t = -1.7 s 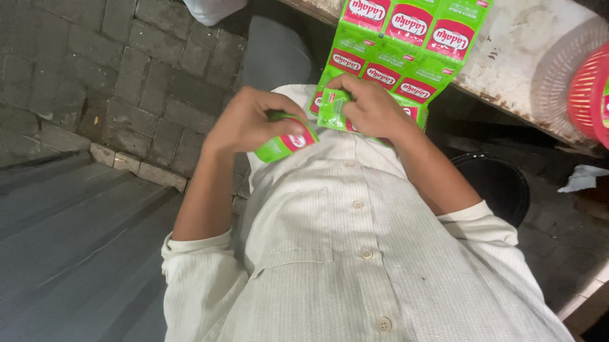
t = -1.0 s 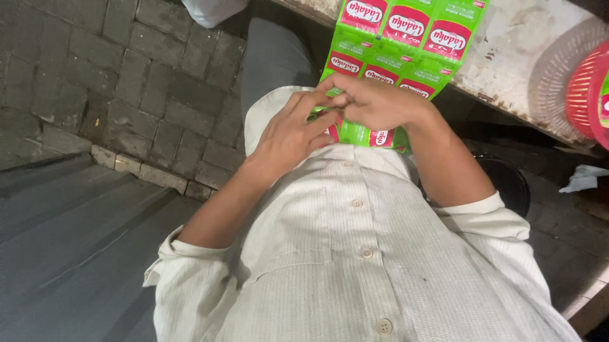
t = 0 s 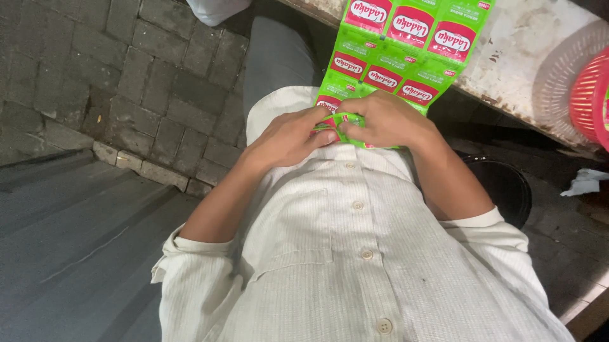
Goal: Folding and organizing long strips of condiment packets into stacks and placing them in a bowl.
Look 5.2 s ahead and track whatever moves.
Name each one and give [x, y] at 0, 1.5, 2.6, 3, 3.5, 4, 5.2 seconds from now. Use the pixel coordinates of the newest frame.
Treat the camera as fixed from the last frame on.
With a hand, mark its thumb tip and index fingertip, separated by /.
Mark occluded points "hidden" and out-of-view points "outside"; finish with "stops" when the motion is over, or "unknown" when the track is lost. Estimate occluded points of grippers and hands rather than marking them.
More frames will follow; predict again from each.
stack of green condiment packets: [326, 127] [316, 141] [313, 138] [301, 139] [335, 136] [330, 135] [317, 140]
left hand: [334, 136]/[330, 125] [330, 126]/[337, 128] [325, 124]/[329, 123] [312, 123]/[315, 122] [342, 139]/[349, 133] [337, 134]/[337, 128] [327, 126]/[336, 122]
right hand: [344, 126]/[331, 115] [337, 121]/[331, 123] [339, 116]/[336, 121] [346, 110]/[343, 114] [319, 105]/[310, 90] [345, 123]/[334, 95] [340, 120]/[340, 125]

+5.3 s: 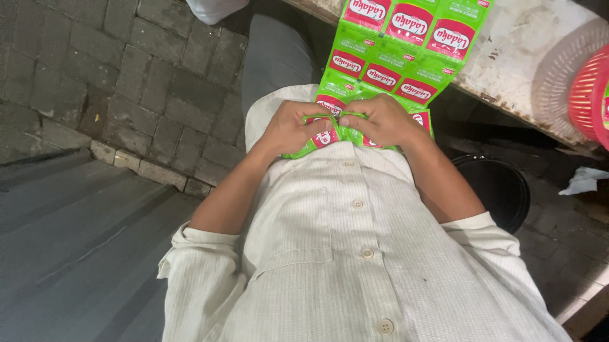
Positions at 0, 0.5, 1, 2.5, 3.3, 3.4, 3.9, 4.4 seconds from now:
stack of green condiment packets: [318, 137] [318, 137] [316, 136] [331, 133] [325, 143] [326, 145] stops
left hand: [329, 124]/[337, 120] [329, 125]/[336, 121] [327, 123]/[331, 118] [332, 130]/[341, 103] [337, 133]/[342, 124] [339, 134]/[344, 129] [340, 133]/[349, 128] [341, 133]/[349, 127]
right hand: [340, 119]/[341, 123] [341, 118]/[345, 123] [342, 119]/[348, 123] [364, 102]/[339, 80] [351, 130]/[353, 119] [352, 130]/[349, 127] [348, 129]/[344, 129] [347, 128]/[341, 128]

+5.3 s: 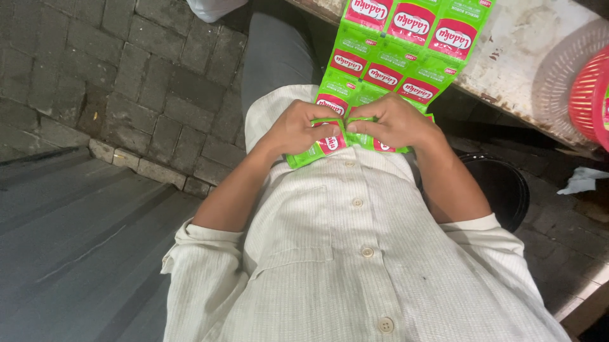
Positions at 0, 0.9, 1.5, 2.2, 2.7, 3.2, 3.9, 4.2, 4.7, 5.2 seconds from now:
stack of green condiment packets: [322, 145] [319, 145] [319, 143] [345, 140] [335, 144] [329, 149] [327, 148] [327, 146] [358, 129] [379, 135]
narrow strip of green condiment packets: [377, 139] [384, 137] [389, 117] [385, 136] [378, 137] [377, 146] [377, 144] [386, 140] [386, 116] hidden
left hand: [339, 131]/[347, 126] [337, 130]/[345, 123] [336, 131]/[342, 121] [353, 140]/[365, 117] [343, 138]/[350, 119] [349, 137]/[358, 127] [345, 136]/[352, 122] [343, 135]/[349, 120] [367, 131]/[369, 114] [375, 151]/[389, 114]
right hand: [348, 127]/[342, 127] [359, 138]/[357, 123] [380, 102]/[365, 83] [362, 101]/[336, 71] [363, 136]/[354, 124] [355, 137]/[355, 140] [358, 133]/[354, 132] [369, 129]/[367, 129] [390, 114]/[370, 86] [371, 152]/[355, 125]

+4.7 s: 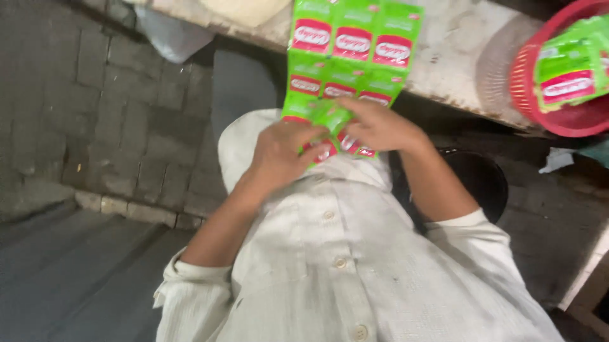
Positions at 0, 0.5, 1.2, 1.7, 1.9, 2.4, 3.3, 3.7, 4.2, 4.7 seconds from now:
stack of green condiment packets: [319, 147] [339, 150] [313, 149] [305, 154] [312, 152] [316, 138] outside [595, 66] [598, 61] [583, 69]
left hand: [327, 148]/[326, 132] [338, 165]/[343, 130] [319, 165]/[294, 117] [316, 173]/[279, 116] [322, 170]/[292, 113] [320, 155]/[281, 111] [374, 173]/[377, 136] [370, 181]/[370, 150] [368, 182]/[368, 155] [367, 183]/[372, 158]
right hand: [348, 128]/[325, 105] [333, 167]/[316, 143] [328, 153]/[324, 119] [329, 152]/[322, 138] [313, 176]/[327, 143] [327, 144]/[332, 108] outside [577, 86]/outside [562, 85]/outside [551, 85]/outside

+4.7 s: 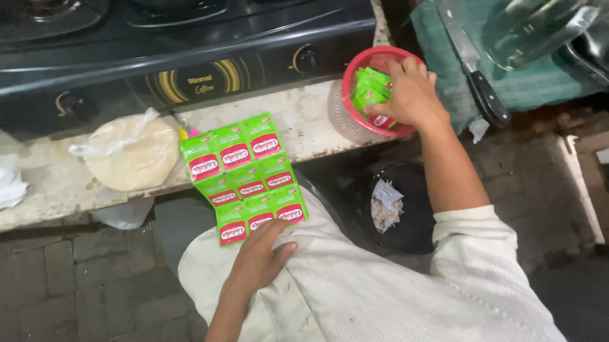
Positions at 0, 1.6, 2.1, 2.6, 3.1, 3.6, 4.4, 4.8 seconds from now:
stack of green condiment packets: [375, 95] hidden hidden hidden hidden hidden hidden [365, 105]
wide sheet of green Ladaku packets: [245, 176] [248, 176] [246, 176] [244, 177] [255, 168] [263, 179] [242, 220] [251, 226]
left hand: [294, 246]/[289, 224] [233, 239]/[214, 228] [223, 233]/[219, 225] [255, 250]/[242, 230] [254, 262]/[244, 239] [262, 260]/[255, 256] [244, 251]/[244, 254] [261, 290]/[255, 286]
right hand: [364, 113]/[387, 68] [294, 124]/[276, 102] [263, 153]/[246, 136] [206, 181]/[194, 168] [227, 173]/[218, 166] [298, 190]/[282, 179] [288, 234]/[264, 232] [315, 252]/[284, 244]

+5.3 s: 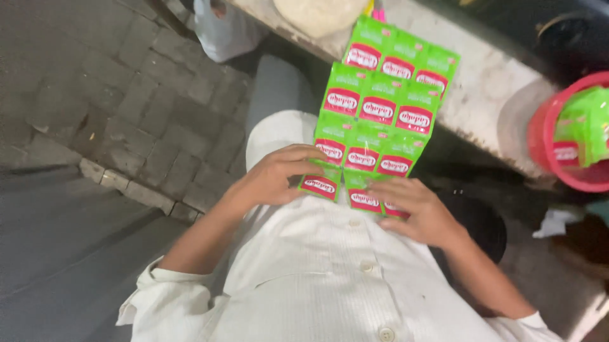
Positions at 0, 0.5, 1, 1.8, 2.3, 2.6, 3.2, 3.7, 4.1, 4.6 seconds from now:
wide sheet of green Ladaku packets: [369, 138] [368, 131] [369, 124] [364, 142] [366, 141] [363, 149] [359, 151] [364, 147] [362, 154] [362, 161]
left hand: [320, 192]/[325, 173] [331, 156]/[317, 137] [336, 143]/[334, 139] [330, 159]/[331, 155] [344, 139]/[340, 132] [347, 149]/[344, 141] [340, 148]/[338, 146] [346, 128]/[343, 128] [344, 140]/[345, 140] [340, 156]/[342, 145]
right hand: [382, 215]/[374, 189] [388, 177]/[391, 160] [373, 163]/[374, 150] [374, 175]/[371, 162] [386, 164]/[380, 148] [376, 172]/[375, 146] [373, 176]/[372, 154] [413, 173]/[395, 148] [384, 158]/[383, 160] [387, 177]/[393, 171]

